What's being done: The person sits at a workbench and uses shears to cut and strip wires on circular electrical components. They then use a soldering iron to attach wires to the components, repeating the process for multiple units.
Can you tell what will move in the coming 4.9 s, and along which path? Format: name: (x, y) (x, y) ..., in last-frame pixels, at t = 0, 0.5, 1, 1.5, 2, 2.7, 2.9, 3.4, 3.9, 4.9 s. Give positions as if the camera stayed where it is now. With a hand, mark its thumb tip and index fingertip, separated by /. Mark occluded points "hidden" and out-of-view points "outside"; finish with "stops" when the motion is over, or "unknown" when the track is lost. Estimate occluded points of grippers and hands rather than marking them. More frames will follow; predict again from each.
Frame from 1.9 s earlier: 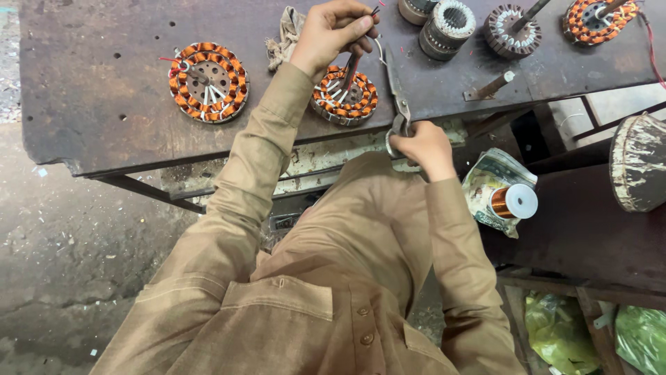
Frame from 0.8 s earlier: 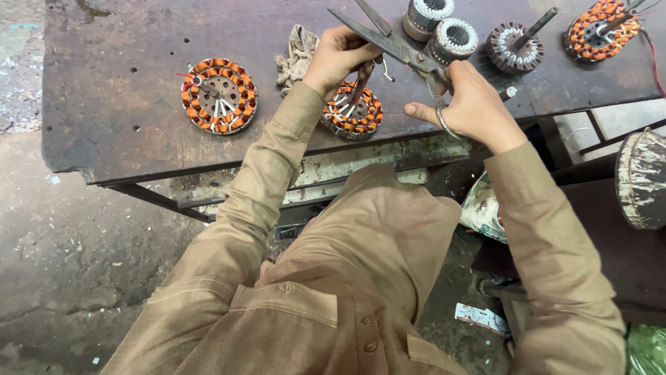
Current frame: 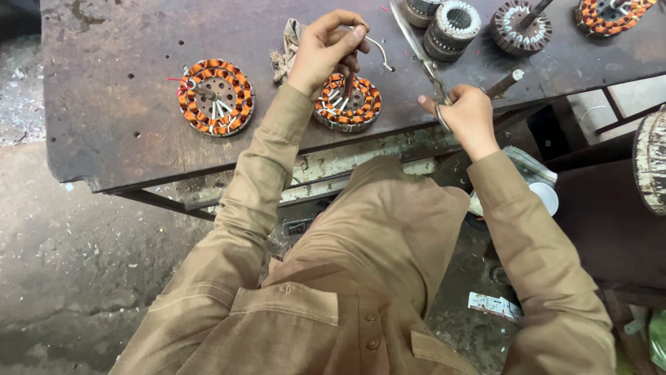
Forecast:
large metal shears: (430, 69) (410, 69) (398, 65) stops
copper-wound fan stator with shaft: (349, 103) (342, 110) (340, 119) (330, 113) (330, 113) (330, 113) (330, 113) (330, 113) (330, 113) (352, 124)
thin cream-colored wire: (377, 45) (377, 45) (320, 33) (368, 55) (485, 129) (530, 122) (500, 134) (378, 181) (329, 172) (306, 118)
left hand: (358, 35)/(361, 31) (341, 56)/(348, 49) (322, 95)/(327, 85) (378, 119)/(375, 104) (419, 119)/(417, 112) (427, 156)/(428, 126) (430, 138)/(433, 126) (397, 155)/(392, 153) (340, 146)/(337, 145) (344, 166)/(334, 126)
right hand: (420, 103)/(453, 115) (406, 105)/(428, 94) (373, 56)/(385, 55) (437, 56)/(429, 68) (470, 95)/(475, 89) (514, 114)/(528, 116) (484, 125)/(497, 123) (412, 162)/(412, 156) (376, 195)/(373, 191) (381, 98)/(381, 101)

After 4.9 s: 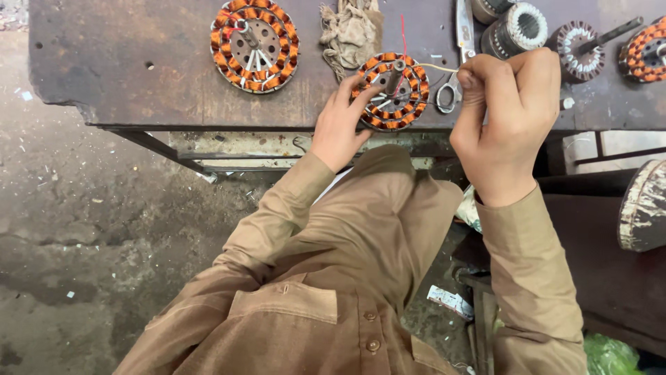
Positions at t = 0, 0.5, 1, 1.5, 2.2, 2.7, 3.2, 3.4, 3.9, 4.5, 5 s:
thin cream-colored wire: (442, 69) (431, 61) (427, 59) (432, 15) (423, 32) (416, 31) (416, 25) (417, 17) (413, 29) (401, 71) (392, 103)
left hand: (367, 135)/(375, 88) (365, 137)/(373, 95) (368, 136)/(375, 95) (381, 128)/(381, 93) (369, 126)/(384, 100) (372, 125)/(386, 100) (373, 123)/(387, 99) (373, 123)/(387, 99) (375, 125)/(389, 101) (379, 122)/(382, 95) (345, 78)/(348, 68)
right hand: (469, 74)/(471, 77) (459, 62)/(460, 67) (456, 65)/(454, 66) (461, 24)/(465, 27) (444, 40)/(452, 38) (427, 30)/(435, 30) (432, 20)/(434, 21) (439, 16)/(435, 11) (429, 27)/(435, 23) (514, 22)/(514, 26) (416, 118)/(411, 122)

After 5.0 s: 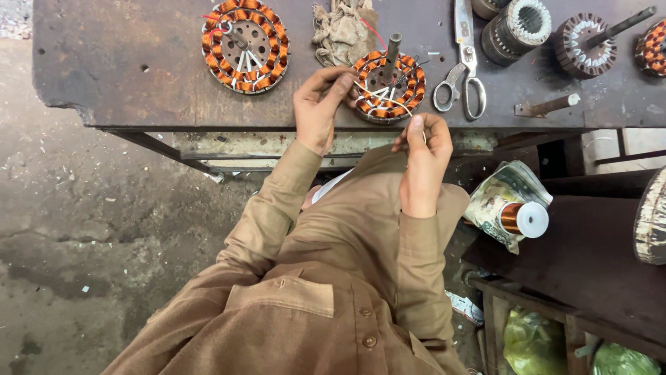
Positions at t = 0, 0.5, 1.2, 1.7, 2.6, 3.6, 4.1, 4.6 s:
copper-wound fan stator with shaft: (387, 86) (387, 86) (387, 86) (387, 86) (389, 76) stops
thin cream-colored wire: (393, 103) (363, 97) (382, 84) (379, 88) (441, 24) hidden (410, 13) (414, 14)
left hand: (346, 79)/(350, 70) (338, 55)/(334, 67) (348, 55)/(355, 48) (349, 55)/(347, 51) (374, 116)/(369, 86) (378, 115)/(371, 84) stops
right hand: (417, 118)/(412, 123) (387, 120)/(384, 125) (408, 110)/(404, 115) (406, 112)/(401, 117) (510, 43)/(510, 37) unknown

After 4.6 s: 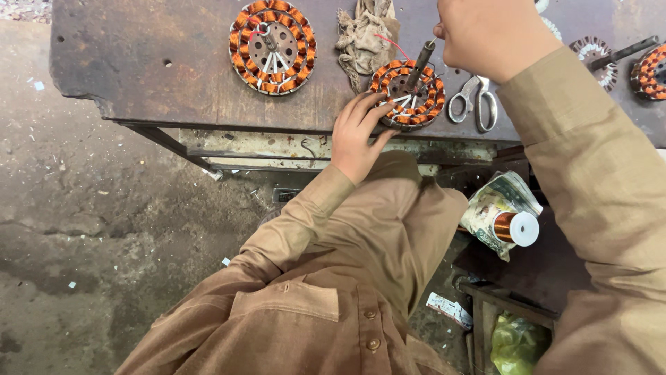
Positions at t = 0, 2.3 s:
right hand: (441, 31)/(459, 23) (463, 45)/(454, 26)

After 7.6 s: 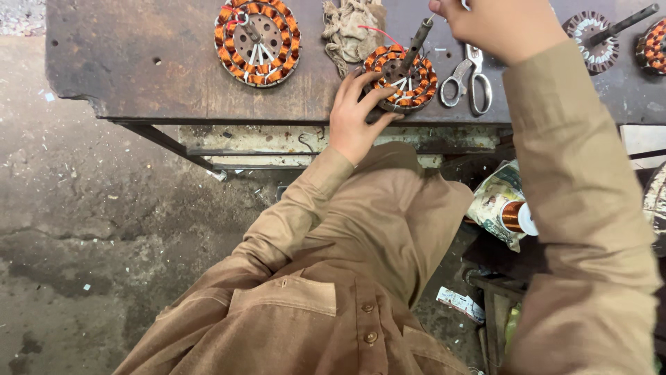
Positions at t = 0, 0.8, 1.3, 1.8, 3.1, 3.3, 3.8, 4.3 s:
copper-wound fan stator with shaft: (401, 78) (401, 82) (396, 78) (399, 66) (398, 78) (391, 82) stops
thin cream-colored wire: hidden outside (442, 7) outside (427, 11) outside (416, 18) (413, 29)
left hand: (395, 117)/(391, 89) (411, 41)/outside (441, 7)/(448, 9) (432, 5)/(432, 3) (426, 32)/(435, 18) (419, 27)/(424, 16) (409, 31)/(414, 19) (406, 32)/(410, 20)

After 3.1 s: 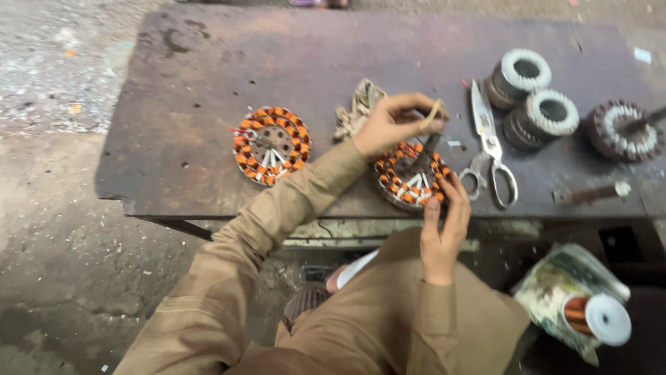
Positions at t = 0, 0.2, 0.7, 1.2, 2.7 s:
thin cream-colored wire: (433, 112) (427, 96) (423, 119) (422, 128) (419, 130)
left hand: (436, 131)/(443, 116) (428, 126)/(432, 114) (418, 130)/(422, 118) (415, 131)/(418, 119) (413, 128)/(417, 123)
right hand: (432, 199)/(443, 180) (427, 200)/(436, 183) (423, 202)/(431, 185) stops

